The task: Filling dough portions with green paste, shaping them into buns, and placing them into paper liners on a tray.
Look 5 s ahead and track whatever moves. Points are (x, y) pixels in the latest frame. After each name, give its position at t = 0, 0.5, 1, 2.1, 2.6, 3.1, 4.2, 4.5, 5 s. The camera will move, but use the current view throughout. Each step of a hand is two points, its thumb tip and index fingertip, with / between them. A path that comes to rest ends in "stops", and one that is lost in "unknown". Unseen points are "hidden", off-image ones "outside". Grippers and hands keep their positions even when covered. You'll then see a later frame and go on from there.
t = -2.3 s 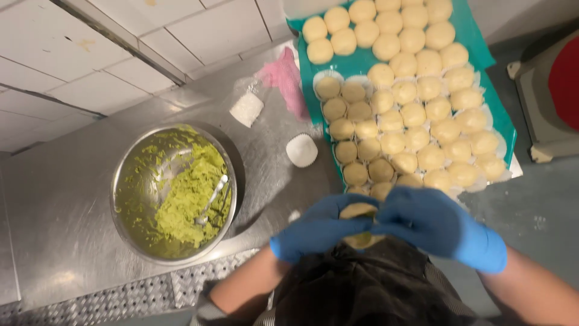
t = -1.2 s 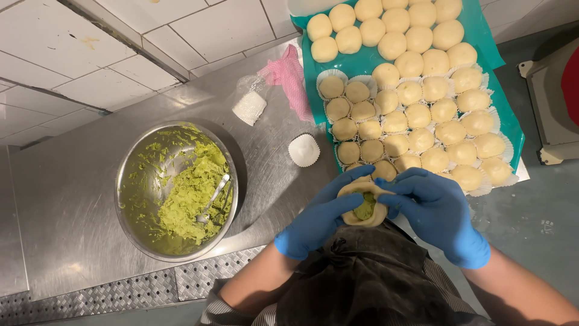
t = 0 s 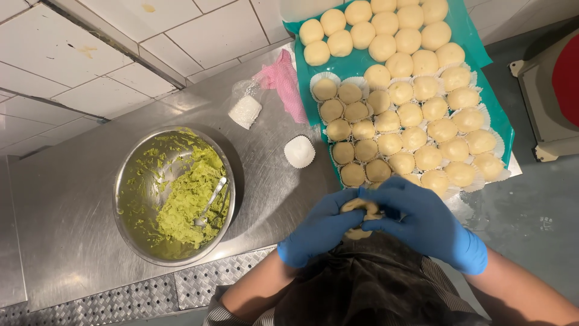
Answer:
green-filled dough bun: (360, 217) (357, 202) (360, 212) (356, 225) (357, 214) (360, 214) (444, 197) (447, 190) (428, 190)
single white paper liner: hidden hidden hidden hidden hidden hidden (306, 151) (303, 159) (281, 158)
left hand: (360, 213)/(373, 204) (362, 198)/(367, 178) (352, 200)/(370, 182) (337, 166)/(402, 184) (346, 169)/(396, 184) (349, 172)/(391, 165) (298, 157)/(293, 151) (291, 160)/(288, 157) (266, 165)/(257, 142)
right hand: (364, 217)/(372, 199) (373, 217)/(371, 211) (369, 222)/(376, 220) (349, 239)/(364, 229) (355, 234)/(372, 217) (354, 230)/(367, 208) (474, 170)/(440, 172) (479, 162)/(446, 162) (441, 174)/(418, 167)

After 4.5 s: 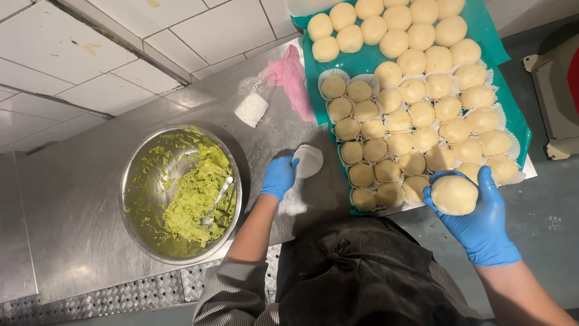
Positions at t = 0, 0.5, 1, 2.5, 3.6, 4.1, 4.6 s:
green-filled dough bun: (454, 195) (435, 194) (438, 193) (379, 189) (362, 179) (367, 193) (374, 190)
single white paper liner: (308, 161) (285, 160) (270, 152) (373, 187) (366, 181) (370, 194) (363, 188)
small stack of white paper liners: (308, 160) (292, 155) (290, 159) stops
left hand: (296, 162)/(292, 159) (270, 167)/(261, 144) (263, 163)/(255, 144) (358, 173)/(371, 172) (343, 178)/(353, 160) (360, 194)/(363, 168) (342, 163)/(365, 156)
right hand: (488, 167)/(453, 166) (448, 179)/(424, 171) (453, 183)/(426, 167) (373, 192)/(378, 167) (376, 199)/(380, 194) (368, 210)/(378, 174) (372, 208)/(374, 172)

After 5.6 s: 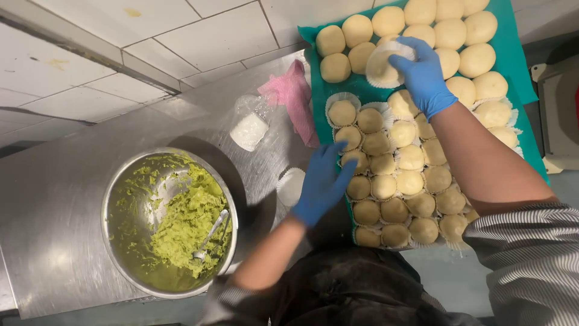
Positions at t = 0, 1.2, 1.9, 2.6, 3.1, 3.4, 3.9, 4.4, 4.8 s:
green-filled dough bun: (385, 66) (349, 74) (336, 96) stops
single white paper liner: (388, 64) (349, 76) (338, 94) stops
small stack of white paper liners: (290, 187) (290, 187) (290, 187) (290, 187) (290, 187) (290, 187) (290, 187) (259, 168) (235, 171)
single dough ball: (403, 104) (403, 104) (416, 99) (433, 93) (327, 228) (293, 244) (333, 216) (293, 178) (284, 176)
three stuck-together dough balls: (460, 92) (460, 92) (460, 92) (460, 92) (460, 92) (453, 96) (463, 93) (538, 69) (545, 63)
left hand: (355, 163)/(346, 143) (366, 108)/(352, 99) (360, 121)/(355, 108) (321, 217)/(320, 199) (320, 241)/(318, 215) (279, 245)/(292, 234) (322, 211)/(328, 202) (294, 180)/(290, 169) (281, 178)/(278, 167)
right hand: (395, 60)/(400, 40) (351, 68)/(365, 63) (367, 69)/(370, 66) (441, 96)/(449, 88) (377, 254)/(369, 229) (434, 112)/(445, 97) (452, 96)/(456, 85) outside outside/(573, 36)

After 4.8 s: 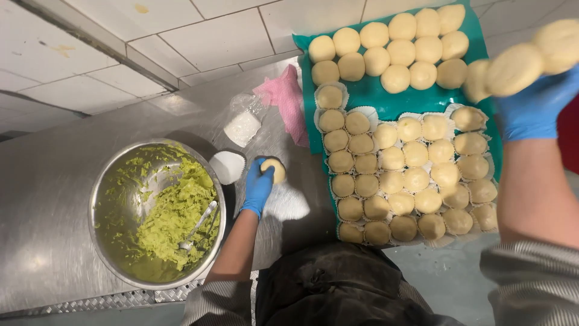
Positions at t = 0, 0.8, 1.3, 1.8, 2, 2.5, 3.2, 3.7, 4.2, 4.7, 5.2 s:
single dough ball: (272, 170) (264, 172) (264, 169) (267, 173) (267, 175) (254, 215) (258, 227) (261, 236) stops
three stuck-together dough balls: (516, 70) (280, 178) stops
stuck-together dough balls: (422, 75) (420, 69) (431, 68) (473, 78) (376, 180) (293, 214) (309, 228) (292, 221) stops
round dough wrapper: hidden hidden hidden hidden hidden hidden (308, 253) (310, 263) (311, 275) (306, 273) (309, 279)
left hand: (269, 171)/(267, 161) (258, 169)/(263, 160) (257, 170)/(263, 158) (264, 178)/(262, 164) (268, 180)/(262, 171) (257, 222)/(244, 203) (290, 256)/(295, 243) (288, 263)/(289, 252) (291, 281)/(290, 265) (290, 282)/(290, 262) (287, 290)/(287, 274)
right hand: (562, 61)/(538, 44) (363, 80)/(375, 70) (414, 67)/(420, 57) (500, 63)/(481, 58) (382, 169)/(370, 159) (279, 236)/(273, 211) (305, 264)/(303, 227) (323, 255)/(314, 238) (311, 274)/(310, 248) (318, 274)/(306, 243) (314, 285)/(307, 245)

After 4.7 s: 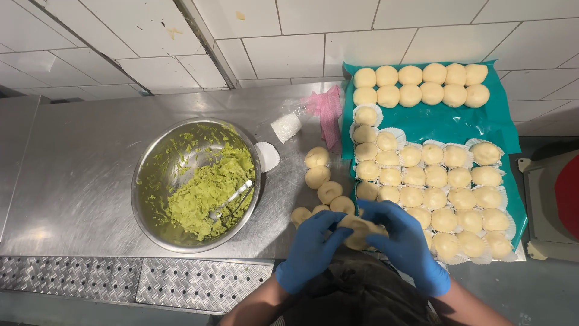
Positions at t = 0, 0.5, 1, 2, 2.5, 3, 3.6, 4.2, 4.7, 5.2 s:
round dough wrapper: (359, 232) (363, 234) (362, 236) (312, 223) (246, 218) (160, 255) (158, 250) (164, 251) (165, 251) (161, 245)
metal spoon: (233, 198) (233, 198) (233, 198) (233, 198) (233, 198) (246, 195) (240, 207) hidden hidden (218, 204)
left hand: (348, 233)/(347, 219) (347, 236)/(347, 224) (344, 239)/(344, 227) (292, 233)/(293, 222) (221, 235)/(219, 223) (126, 261)/(156, 241) (143, 249)/(154, 240) (142, 255)/(160, 240) (142, 255)/(162, 237) (136, 252)/(156, 238)
right hand: (366, 238)/(361, 208) (362, 246)/(361, 210) (361, 244)/(360, 221) (316, 233)/(309, 205) (265, 219)/(258, 210) (236, 189)/(233, 169) (215, 209)/(224, 206) (175, 208)/(191, 212) (160, 195)/(174, 200) (202, 193)/(216, 195)

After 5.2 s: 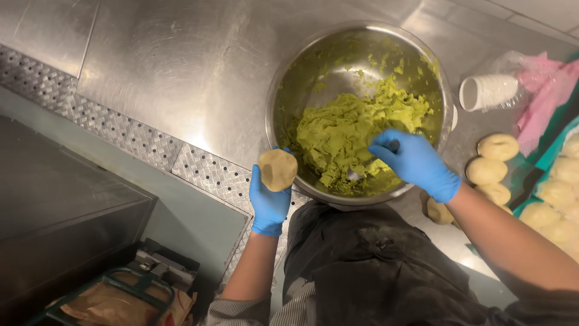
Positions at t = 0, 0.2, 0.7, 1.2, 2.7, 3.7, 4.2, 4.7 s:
round dough wrapper: (277, 169) (276, 171) (277, 174) (316, 159) (556, 284) outside outside outside
metal spoon: (371, 161) (384, 152) stops
left hand: (254, 168)/(270, 158) (254, 168)/(268, 158) (257, 166)/(268, 157) (305, 157)/(318, 138) (563, 293)/outside outside outside outside
right hand: (376, 148)/(388, 156) (345, 145)/(359, 145) (321, 161)/(325, 160) (333, 160)/(329, 148) outside outside outside outside

